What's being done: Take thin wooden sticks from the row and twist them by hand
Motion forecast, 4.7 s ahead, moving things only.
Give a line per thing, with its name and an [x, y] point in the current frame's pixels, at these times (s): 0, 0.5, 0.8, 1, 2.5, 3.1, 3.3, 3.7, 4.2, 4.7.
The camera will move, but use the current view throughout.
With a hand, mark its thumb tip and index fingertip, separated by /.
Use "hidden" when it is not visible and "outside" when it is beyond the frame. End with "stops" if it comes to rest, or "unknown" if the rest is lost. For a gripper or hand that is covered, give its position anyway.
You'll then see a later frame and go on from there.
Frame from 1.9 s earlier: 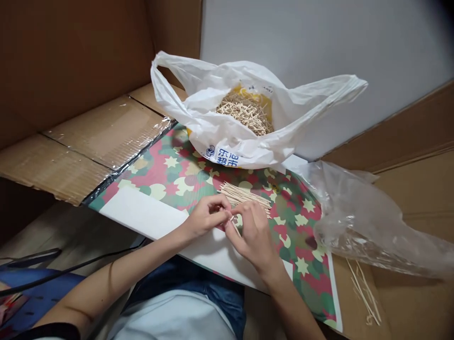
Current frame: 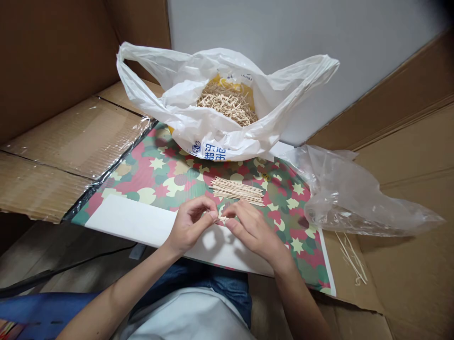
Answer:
thin pale wooden stick: [221, 218] [225, 224] [223, 227] [222, 231] [233, 233] [237, 222] [245, 228] [241, 189] hidden hidden
left hand: [217, 212]/[215, 218] [225, 219]/[226, 218] [223, 220]/[220, 222] [221, 229]/[222, 229] [229, 232]/[229, 237] [223, 230]/[232, 221] [199, 213]/[205, 203] [188, 216]/[191, 216] [195, 208]/[195, 219] [211, 186]/[211, 184]
right hand: [226, 221]/[223, 225] [227, 226]/[230, 235] [227, 230]/[231, 239] [229, 232]/[232, 242] [244, 239]/[245, 245] [251, 227]/[249, 232] [257, 225]/[254, 230] [247, 182]/[243, 189] [260, 173]/[260, 177] [258, 186]/[256, 189]

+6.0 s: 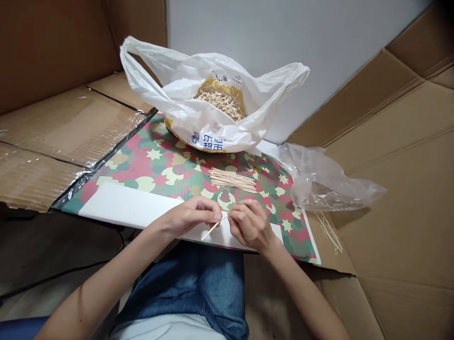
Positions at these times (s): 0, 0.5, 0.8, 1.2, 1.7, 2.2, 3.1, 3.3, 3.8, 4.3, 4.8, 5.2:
thin pale wooden stick: [219, 222] [217, 206] [218, 205] [218, 209] [228, 216] [226, 219] [219, 213] [231, 217] [234, 221] [236, 222] [234, 223] [237, 219]
left hand: [224, 219]/[217, 225] [218, 201]/[217, 208] [216, 198]/[222, 200] [216, 200]/[222, 201] [222, 207]/[230, 204] [225, 211]/[225, 212] [217, 204]/[217, 205] [226, 213]/[227, 213] [234, 222]/[234, 226] [236, 222]/[233, 227] [235, 221]/[231, 226] [238, 217]/[233, 220]
right hand: [231, 217]/[229, 221] [225, 206]/[224, 208] [224, 208]/[221, 208] [224, 210]/[219, 215] [227, 217]/[229, 221] [227, 218]/[226, 222] [225, 231]/[224, 235] [236, 220]/[235, 227] [238, 220]/[236, 227] [240, 227]/[239, 231] [238, 223]/[238, 230] [237, 221]/[241, 228]

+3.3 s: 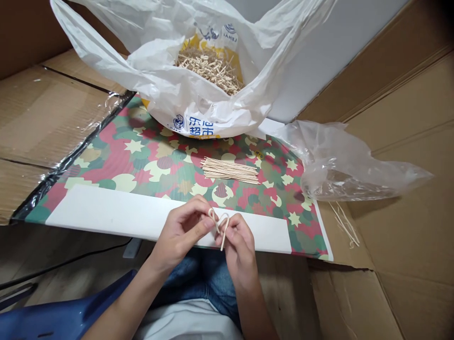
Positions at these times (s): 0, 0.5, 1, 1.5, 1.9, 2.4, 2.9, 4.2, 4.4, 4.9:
thin pale wooden stick: [221, 223] [225, 229] [229, 227] [227, 227] [231, 222] [229, 217] [226, 222] [228, 219] [229, 221] [228, 225]
left hand: [213, 220]/[215, 220] [224, 231]/[225, 235] [229, 228]/[226, 232] [228, 226]/[223, 231] [230, 222]/[226, 223] [228, 220]/[227, 223] [223, 225]/[225, 227] [220, 217]/[219, 221] stops
right hand: [228, 226]/[227, 233] [230, 227]/[229, 233] [234, 231]/[233, 237] [232, 227]/[232, 234] [231, 224]/[236, 233] [230, 218]/[231, 218] [231, 219]/[234, 228] [225, 221]/[223, 222] [228, 222]/[227, 224] [229, 227]/[232, 231]

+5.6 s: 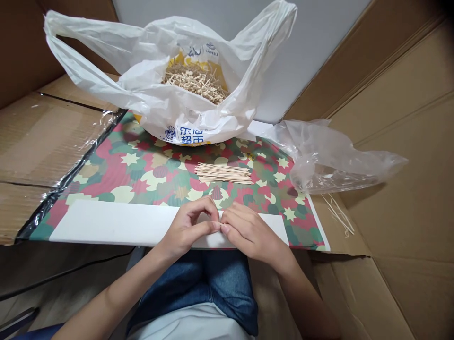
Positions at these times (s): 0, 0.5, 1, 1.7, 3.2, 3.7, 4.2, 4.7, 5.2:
thin pale wooden stick: [221, 224] [216, 222] [216, 231] [217, 233] hidden hidden hidden hidden hidden
left hand: [219, 223]/[216, 226] [211, 217]/[211, 221] [216, 228]/[207, 243] [212, 225]/[198, 246] unknown
right hand: [222, 225]/[225, 236] [220, 225]/[226, 235] [218, 232]/[226, 242] [228, 235]/[238, 252] [217, 151]/[223, 160] [235, 221]/[231, 213] unknown

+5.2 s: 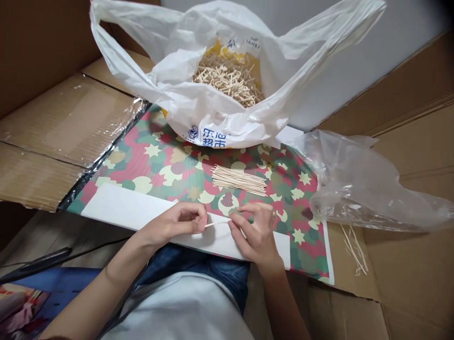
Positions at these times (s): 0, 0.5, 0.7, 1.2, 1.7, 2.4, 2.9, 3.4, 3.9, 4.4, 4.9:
thin pale wooden stick: [219, 223] [211, 230] [211, 233] [215, 223] [213, 229] [203, 217] [205, 214] [206, 213] [216, 226] [213, 227] [216, 224]
left hand: [208, 226]/[201, 231] [199, 214]/[203, 237] [212, 231]/[208, 237] [213, 219]/[217, 218] [212, 215]/[214, 217] [201, 211]/[201, 212] [203, 211]/[202, 210] [203, 210]/[203, 209] [216, 229]/[213, 230] [212, 232]/[213, 233] [217, 227]/[214, 228]
right hand: [236, 222]/[230, 219] [227, 232]/[221, 233] [228, 231]/[221, 232] [222, 225]/[219, 229] [215, 225]/[215, 228] [227, 225]/[225, 230] [217, 239]/[216, 237] [212, 240]/[215, 242] [225, 223]/[226, 227] [218, 225]/[219, 230] [223, 229]/[222, 238]

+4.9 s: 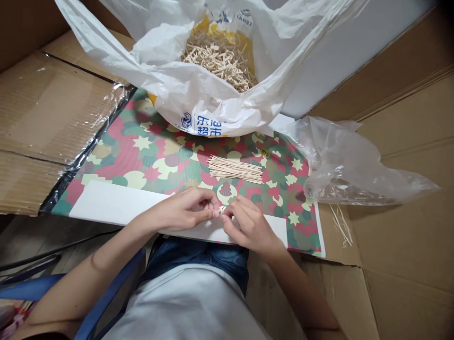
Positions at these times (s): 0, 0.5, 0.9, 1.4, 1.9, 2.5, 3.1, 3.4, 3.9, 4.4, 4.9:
thin pale wooden stick: [218, 212] [219, 205] [221, 205] [228, 203] [226, 200] [226, 205] [229, 212] [222, 205] [222, 201] [222, 203] [222, 209]
left hand: [220, 215]/[217, 217] [220, 212]/[214, 213] [225, 207]/[216, 211] [230, 203]/[224, 200] [226, 203]/[224, 207] [222, 205]/[224, 208] [217, 212]/[225, 214] [219, 207]/[219, 205] [218, 201]/[219, 200] [225, 204]/[220, 213] [224, 211]/[224, 215]
right hand: [226, 217]/[225, 225] [225, 210]/[227, 220] [224, 207]/[230, 207] [227, 206]/[233, 209] [226, 201]/[228, 202] [229, 204]/[233, 210] [227, 210]/[230, 212] [227, 201]/[230, 210] [229, 199]/[230, 210] [227, 202]/[225, 208] [227, 206]/[230, 215]

